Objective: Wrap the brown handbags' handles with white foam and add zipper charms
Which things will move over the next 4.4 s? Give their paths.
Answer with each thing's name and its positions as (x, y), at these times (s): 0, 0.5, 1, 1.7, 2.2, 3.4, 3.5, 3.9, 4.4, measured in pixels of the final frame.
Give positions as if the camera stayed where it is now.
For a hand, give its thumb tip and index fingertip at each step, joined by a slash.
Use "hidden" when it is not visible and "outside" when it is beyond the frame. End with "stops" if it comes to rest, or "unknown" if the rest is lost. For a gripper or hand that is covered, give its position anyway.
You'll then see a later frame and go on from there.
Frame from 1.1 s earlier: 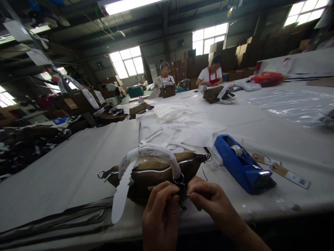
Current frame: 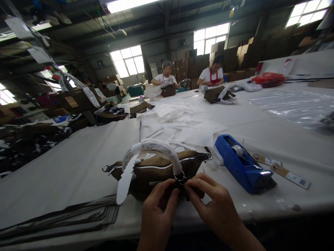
left hand: (176, 192)/(175, 183) (177, 194)/(178, 187) (175, 185)/(175, 181) (159, 181)/(159, 186) (188, 195)/(193, 195) (187, 195)/(192, 191) (187, 195)/(191, 190) (186, 196)/(190, 191) (179, 197)/(175, 189)
right hand: (188, 188)/(184, 189) (184, 185)/(180, 185) (184, 190)/(181, 185) (209, 191)/(210, 188) (203, 194)/(200, 197) (193, 193)/(194, 193) (194, 193)/(194, 194) (194, 194)/(192, 195) (197, 191)/(193, 186)

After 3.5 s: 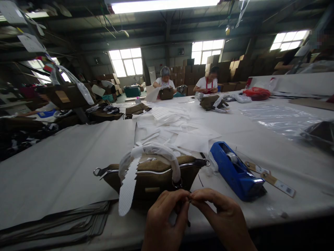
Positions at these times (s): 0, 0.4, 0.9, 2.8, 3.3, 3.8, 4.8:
dark flower charm with cords: (184, 197) (184, 200) (184, 196) hidden hidden (173, 198) (180, 201)
white wrapping sheet: hidden hidden hidden (193, 139) (192, 132) (232, 211) (182, 212)
left hand: (185, 203)/(191, 198) (185, 204)/(189, 199) (177, 205)/(174, 196) unknown
right hand: (193, 201)/(193, 202) (193, 202)/(192, 203) (195, 198)/(191, 193) (190, 138)/(191, 135) (195, 123)/(196, 122) (251, 212)/(242, 204) (185, 205)/(178, 196)

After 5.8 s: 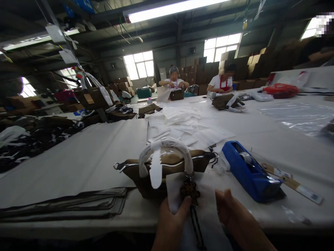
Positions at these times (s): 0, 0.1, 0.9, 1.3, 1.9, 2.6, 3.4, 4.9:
white wrapping sheet: (194, 213) (193, 211) (185, 196) (183, 186) (178, 203) (177, 199) hidden (178, 201)
left hand: (190, 194)/(187, 190) (189, 194)/(185, 190) (177, 198)/(174, 177) (179, 197)/(174, 175) (179, 196)/(178, 190) (180, 194)/(175, 189) unknown
right hand: (215, 191)/(199, 195) (213, 192)/(199, 192) (186, 188)/(190, 200) (184, 190)/(186, 205) (183, 190)/(188, 208) (272, 163)/(259, 171) (277, 191)/(276, 191) (198, 185)/(201, 166)

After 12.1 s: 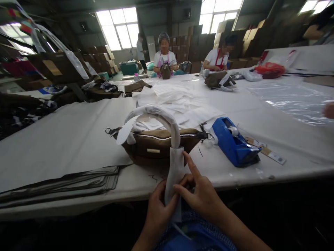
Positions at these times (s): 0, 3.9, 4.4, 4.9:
brown handbag with foam-wrapped handles: (156, 146) (156, 146) (156, 146) (164, 142)
white wrapping sheet: (175, 180) (196, 141) stops
right hand: (177, 187)/(185, 152) (260, 133)/(260, 133) (253, 130)/(254, 133) (273, 129)/(269, 129)

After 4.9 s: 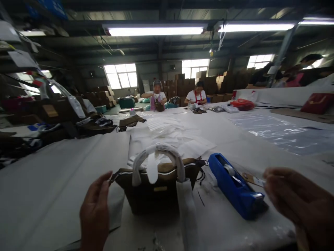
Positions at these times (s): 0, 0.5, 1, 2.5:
brown handbag with foam-wrapped handles: (158, 186) (161, 197) (163, 202) (157, 193)
left hand: (109, 183)/(112, 174) (138, 191)/(151, 187) (148, 193)/(160, 187) (143, 215)/(148, 205)
right hand: (266, 180)/(262, 177) (167, 187)/(165, 186) (158, 199)/(150, 200) (160, 199)/(158, 198)

